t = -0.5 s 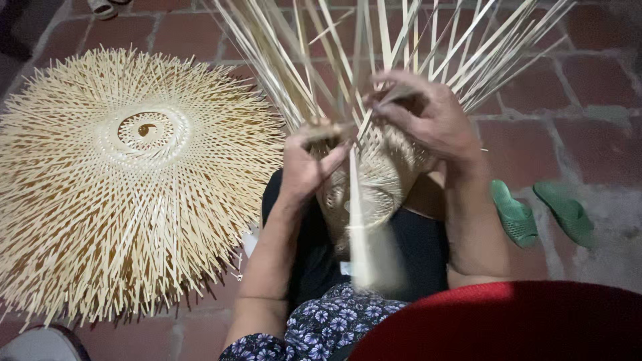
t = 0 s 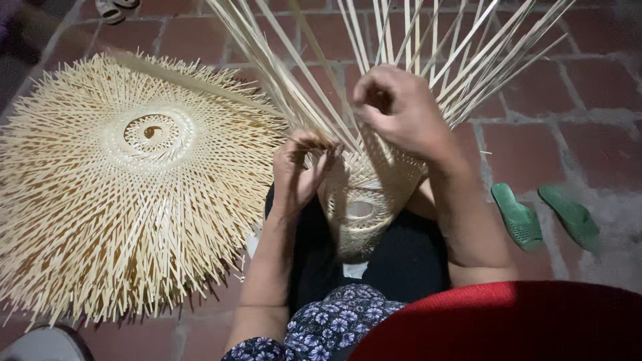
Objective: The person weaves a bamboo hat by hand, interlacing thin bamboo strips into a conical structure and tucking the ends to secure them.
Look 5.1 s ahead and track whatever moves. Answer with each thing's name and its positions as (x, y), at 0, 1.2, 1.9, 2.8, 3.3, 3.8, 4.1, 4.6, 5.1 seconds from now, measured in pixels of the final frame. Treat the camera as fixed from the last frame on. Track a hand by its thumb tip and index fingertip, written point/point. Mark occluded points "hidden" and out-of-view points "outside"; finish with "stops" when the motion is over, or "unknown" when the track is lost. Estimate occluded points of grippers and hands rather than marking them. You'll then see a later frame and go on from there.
partly woven conical bamboo hat: (373, 168) (370, 171) (365, 170) (356, 165) (349, 169) stops
left hand: (336, 150)/(328, 142) (335, 163)/(329, 152) (330, 143)/(329, 142) (312, 135)/(295, 128) (319, 157)/(304, 145) (305, 167)/(309, 159) (330, 144)/(323, 136) (303, 167)/(308, 158) (295, 165)/(303, 158)
right hand: (359, 106)/(360, 103) (344, 106)/(346, 85) (385, 149)/(369, 144) (339, 104)/(342, 100) (336, 106)/(338, 100) (317, 144)/(314, 122) (376, 149)/(355, 142) (321, 110)/(335, 95) (312, 127)/(310, 117)

